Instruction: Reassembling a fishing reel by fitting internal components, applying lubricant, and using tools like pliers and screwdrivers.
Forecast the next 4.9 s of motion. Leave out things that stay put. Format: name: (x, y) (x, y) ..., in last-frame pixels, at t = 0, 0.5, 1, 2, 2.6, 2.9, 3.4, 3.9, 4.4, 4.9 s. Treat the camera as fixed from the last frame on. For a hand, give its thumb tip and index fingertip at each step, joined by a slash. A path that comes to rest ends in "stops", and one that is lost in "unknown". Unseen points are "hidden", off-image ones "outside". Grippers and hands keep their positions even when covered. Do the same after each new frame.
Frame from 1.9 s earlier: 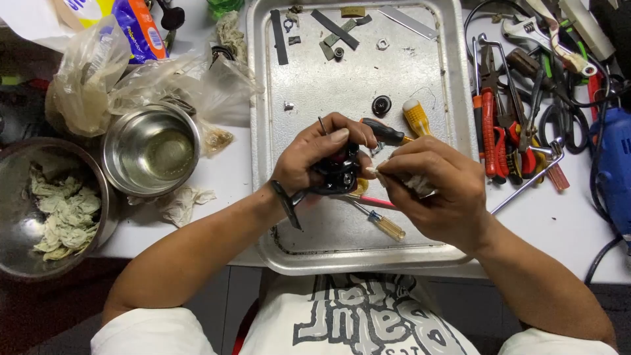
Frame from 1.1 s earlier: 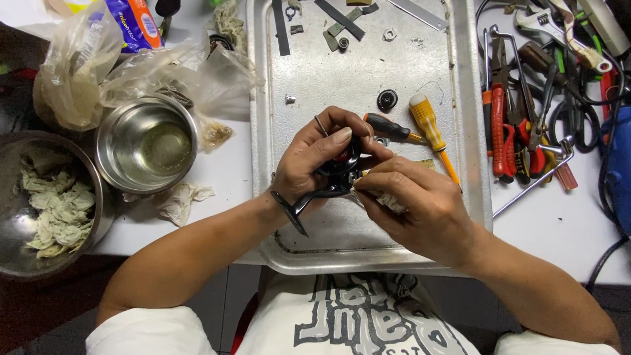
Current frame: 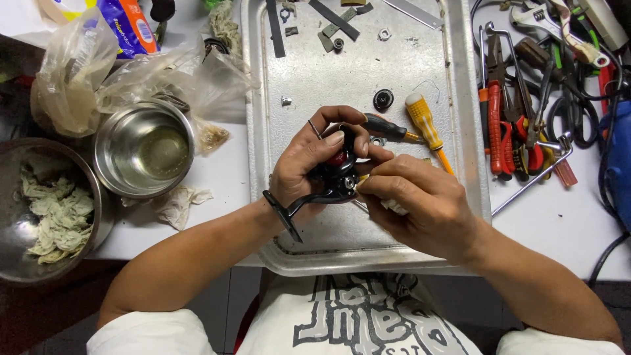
black and red fishing reel: (333, 175) (334, 177) (333, 179) (333, 181) (333, 181) (334, 180) (335, 183) (335, 183) (341, 204) (342, 207)
crumpled stained tissue: (391, 204) (381, 198) (372, 196) (356, 194) (357, 195) (394, 198) hidden hidden hidden (356, 221)
left hand: (336, 141)/(359, 122) (340, 143)/(362, 116) (344, 144)/(359, 115) (346, 146)/(362, 115) (338, 154)/(360, 111) (338, 154)/(359, 108) (343, 156)/(356, 111) (351, 153)/(362, 113) (369, 169)/(378, 142) (370, 170)/(379, 141)
right hand: (362, 195)/(360, 187) (362, 193)/(363, 179) (364, 196)/(357, 188) (363, 202)/(357, 201) (366, 202)/(358, 195) (361, 196)/(365, 182) (360, 199)/(356, 184) (362, 201)/(350, 193) (355, 220)/(363, 220) (357, 214)/(355, 231)

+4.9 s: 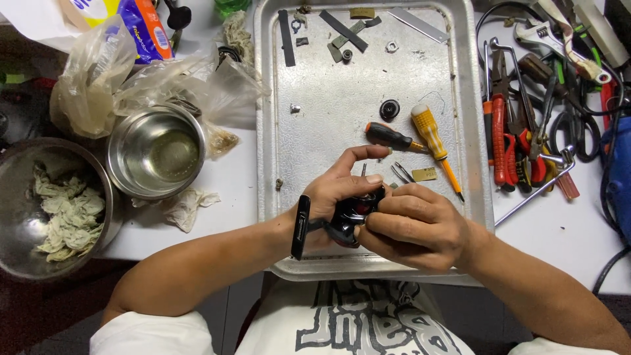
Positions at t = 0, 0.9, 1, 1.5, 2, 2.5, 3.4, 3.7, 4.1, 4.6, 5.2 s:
black and red fishing reel: (348, 214) (344, 194) (345, 194) (340, 195) (340, 198) (336, 185) (335, 186) (338, 186) (342, 190) stops
crumpled stained tissue: (363, 228) (380, 208) (393, 208) (389, 213) (388, 216) (384, 212) (388, 210) (392, 212) (390, 213) (388, 214) (385, 215)
left hand: (377, 178)/(385, 150) (346, 163)/(361, 120) (348, 168)/(353, 120) (350, 180)/(343, 135) (357, 196)/(348, 155) (334, 148)/(336, 112) (335, 148)/(345, 113) (339, 151)/(352, 116) (345, 154)/(361, 119) (346, 154)/(361, 121) (345, 156)/(352, 123)
right hand: (364, 221)/(361, 238) (369, 214)/(371, 202) (361, 214)/(365, 199) (363, 212)/(364, 201) (362, 208)/(369, 206) (358, 204)/(360, 196) (364, 199)/(364, 192) (366, 199)/(365, 192) (365, 204)/(364, 194) (369, 204)/(364, 194) (358, 204)/(360, 198)

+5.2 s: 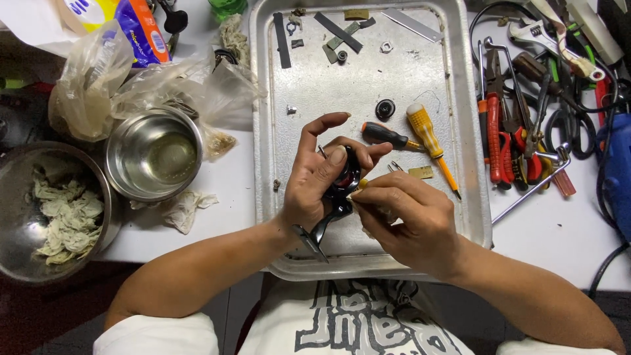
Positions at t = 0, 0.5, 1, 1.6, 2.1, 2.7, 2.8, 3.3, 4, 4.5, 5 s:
black and red fishing reel: (338, 189) (339, 188) (338, 186) (331, 182) (328, 181) (329, 182) (330, 181) (328, 179) (318, 174) (313, 180) (319, 185)
crumpled stained tissue: (381, 213) (356, 191) (381, 212) (389, 206) (377, 217) (357, 204) (358, 203) (340, 197) (338, 194) (354, 204) (361, 203)
left hand: (340, 155)/(347, 122) (343, 151)/(346, 122) (332, 153)/(334, 114) (329, 144)/(337, 113) (328, 141)/(339, 112) (326, 139)/(337, 112) (329, 142)/(336, 112) (324, 132)/(331, 114) (299, 122)/(327, 102) (289, 126)/(327, 100) (307, 128)/(339, 106)
right hand: (353, 202)/(356, 196) (360, 201)/(354, 190) (354, 206)/(360, 201) (366, 199)/(372, 195) (358, 211)/(359, 205) (357, 208)/(357, 204) (358, 209)/(358, 203) (354, 214)/(339, 197) (352, 213)/(331, 197) (361, 206)/(340, 181) (373, 196)/(344, 188)

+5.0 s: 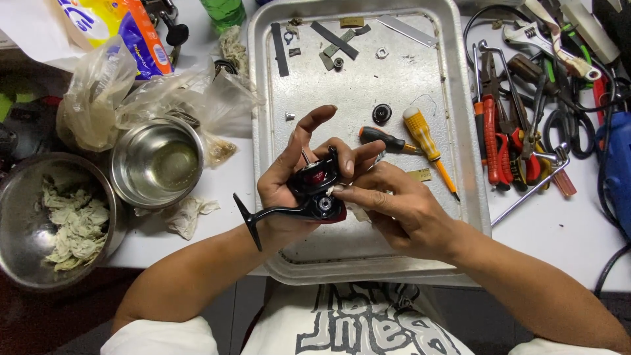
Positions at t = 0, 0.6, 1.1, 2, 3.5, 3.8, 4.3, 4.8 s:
black and red fishing reel: (315, 190) (318, 189) (312, 184) (344, 177) (357, 176) (361, 173) (367, 188) (368, 194)
crumpled stained tissue: (357, 207) (353, 206) (351, 208) (376, 227) (383, 165) (397, 164) (415, 184) (417, 192)
left hand: (302, 135)/(333, 113) (300, 138)/(329, 117) (285, 131)/(316, 107) (309, 192)/(329, 121) (373, 191)/(380, 147) (375, 192)/(379, 137) (378, 208)/(386, 134) (380, 219)/(384, 134)
right hand: (369, 200)/(339, 192) (363, 207)/(337, 190) (360, 211)/(337, 181) (360, 210)/(351, 204) (402, 181)/(380, 163) (416, 173)/(399, 167) (400, 188)/(398, 180) (401, 198)/(396, 189)

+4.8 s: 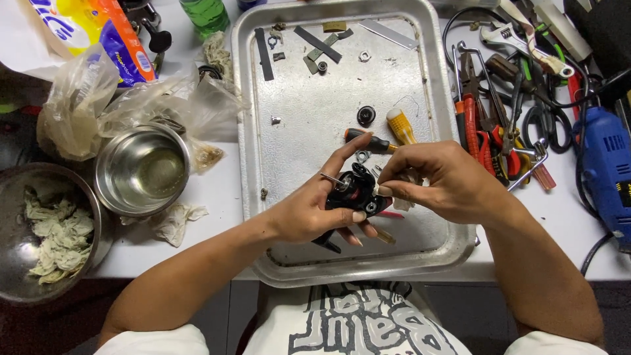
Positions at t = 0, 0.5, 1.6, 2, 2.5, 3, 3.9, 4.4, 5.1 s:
black and red fishing reel: (353, 193) (352, 192) (338, 167) (339, 168) (338, 160) (336, 161) (335, 162) (332, 157) (316, 143)
crumpled stained tissue: (400, 190) (397, 191) (392, 163) (388, 164) (419, 145) (381, 156) (396, 164) (393, 227) (395, 244)
left hand: (365, 217)/(367, 135) (363, 214)/(366, 132) (351, 182)/(340, 116) (353, 184)/(341, 116) (342, 177)/(335, 111) (339, 181)/(337, 115) (320, 190)/(344, 125) (328, 178)/(340, 119) (314, 162)/(323, 105)
right hand: (385, 197)/(381, 188) (378, 188)/(385, 185) (370, 156)/(377, 150) (369, 156)/(376, 148) (424, 127)/(427, 119) (374, 165)/(365, 140) (410, 168)/(384, 170) (396, 226)/(388, 228) (500, 84)/(478, 104)

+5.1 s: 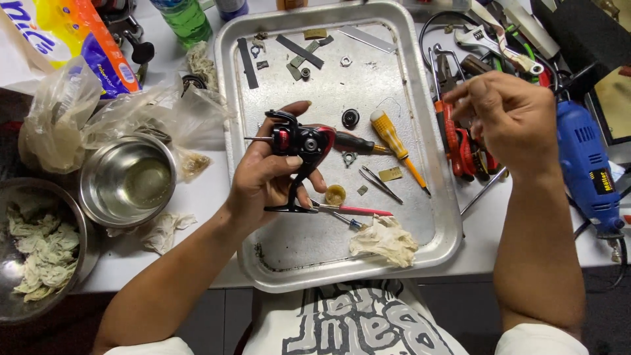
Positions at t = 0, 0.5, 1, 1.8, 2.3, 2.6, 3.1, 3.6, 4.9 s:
black and red fishing reel: (300, 145) (253, 115) (287, 136) (286, 137) (297, 140) (297, 143) (306, 165) (274, 136) (285, 166)
small white oil bottle: hidden hidden hidden hidden outside (594, 199) (436, 133) (356, 106) (312, 147)
small three-lobed ring plate: (349, 158) (349, 158) (343, 159) (348, 175) stops
left hand: (298, 164)/(305, 108) (249, 131)/(251, 81) (287, 150)/(294, 106) (287, 150)/(291, 107) (294, 154)/(302, 111) (297, 148)/(302, 111) (311, 160)/(314, 144) (285, 135)/(280, 113) (316, 168)/(316, 139)
right hand: (471, 82)/(453, 102) (365, 155)/(368, 146) (349, 164)/(348, 156) (452, 207)/(455, 188) outside unknown

